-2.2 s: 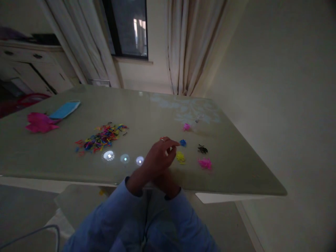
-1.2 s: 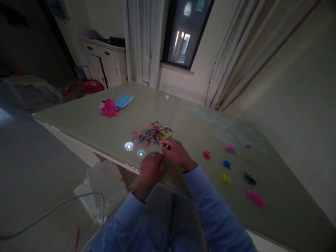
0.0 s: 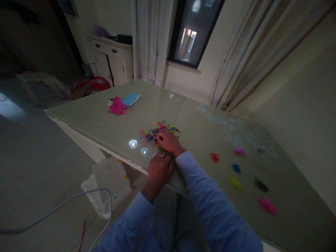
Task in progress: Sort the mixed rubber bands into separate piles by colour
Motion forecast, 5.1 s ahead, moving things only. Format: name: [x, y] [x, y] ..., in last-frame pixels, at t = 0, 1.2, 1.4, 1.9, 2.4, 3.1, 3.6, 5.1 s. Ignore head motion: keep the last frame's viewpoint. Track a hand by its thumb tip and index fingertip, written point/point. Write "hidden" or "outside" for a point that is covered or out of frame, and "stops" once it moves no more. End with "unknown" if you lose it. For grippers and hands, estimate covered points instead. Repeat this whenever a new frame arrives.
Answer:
pink rubber band: [158, 137] [162, 134] [175, 140] [239, 175] [281, 207] [277, 212] hidden hidden
left hand: [169, 160]/[171, 162] [169, 159]/[171, 160] [169, 159]/[172, 158] [169, 157]/[169, 156] [168, 155]/[167, 152] [168, 155]/[166, 153] [166, 155]/[167, 152] [154, 134]/[153, 134]
right hand: [158, 138]/[157, 140] [163, 136]/[162, 139] [175, 141]/[175, 144] [245, 181]/[239, 182] [288, 214]/[280, 213] [287, 217]/[279, 214] [207, 182]/[202, 180] [210, 179]/[206, 179]

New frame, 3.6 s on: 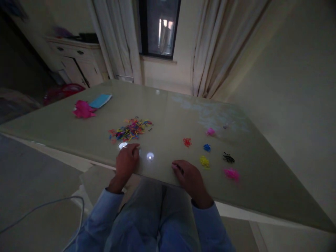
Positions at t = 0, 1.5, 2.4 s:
left hand: [136, 148]/[140, 145] [123, 131]/[124, 131] [120, 127]/[122, 125]

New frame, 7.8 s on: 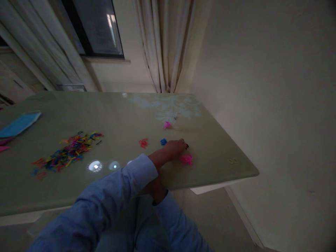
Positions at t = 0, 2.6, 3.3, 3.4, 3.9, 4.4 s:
left hand: [182, 150]/[183, 150] [166, 155]/[167, 152] [92, 171]/[96, 171] [93, 171]/[97, 171] [90, 170]/[95, 170] [90, 169]/[95, 169]

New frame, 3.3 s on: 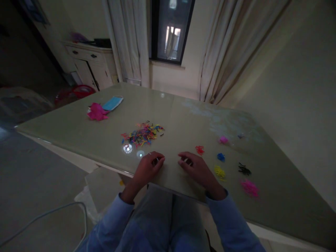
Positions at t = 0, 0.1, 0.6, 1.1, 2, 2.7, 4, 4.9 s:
black rubber band: [162, 134] [162, 134] [162, 134] [165, 139] [208, 161] [248, 165] hidden hidden
left hand: [163, 159]/[164, 160] [163, 159]/[164, 160] [162, 157]/[163, 159] [161, 157]/[163, 158] [162, 156]/[161, 156] [161, 157]/[158, 156] [161, 157]/[158, 156] [128, 145]/[126, 141]
right hand: [180, 161]/[177, 156] [172, 150]/[170, 144] [166, 135]/[164, 136] [168, 138]/[166, 138] [210, 163]/[210, 162] [251, 166]/[252, 165] [252, 169]/[250, 166] [192, 179]/[189, 178]

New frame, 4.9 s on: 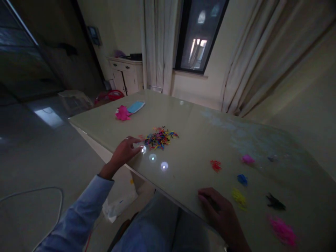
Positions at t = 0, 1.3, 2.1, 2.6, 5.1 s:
orange-red rubber band: hidden [186, 165] [217, 162] hidden hidden
left hand: [143, 146]/[143, 143] [184, 167]/[183, 162] [215, 161]/[219, 157] [195, 162]/[197, 159] unknown
right hand: [203, 196]/[200, 195] [204, 196]/[200, 195] [202, 197]/[199, 196] [203, 197]/[199, 196] [170, 143]/[170, 146]

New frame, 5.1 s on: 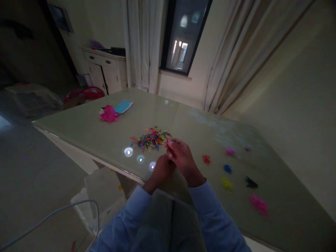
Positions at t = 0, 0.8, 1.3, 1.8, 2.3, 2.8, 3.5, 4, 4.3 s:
red rubber band: [167, 139] [223, 158] [207, 157] hidden hidden hidden hidden hidden hidden
red rubber band: hidden hidden hidden hidden hidden hidden [147, 151] [190, 158] [213, 157]
right hand: [169, 142]/[168, 146] [227, 160]/[226, 161] [211, 159]/[209, 162] [196, 181]/[192, 181] [200, 181]/[197, 181] [200, 181]/[197, 181] [200, 182]/[196, 182] stops

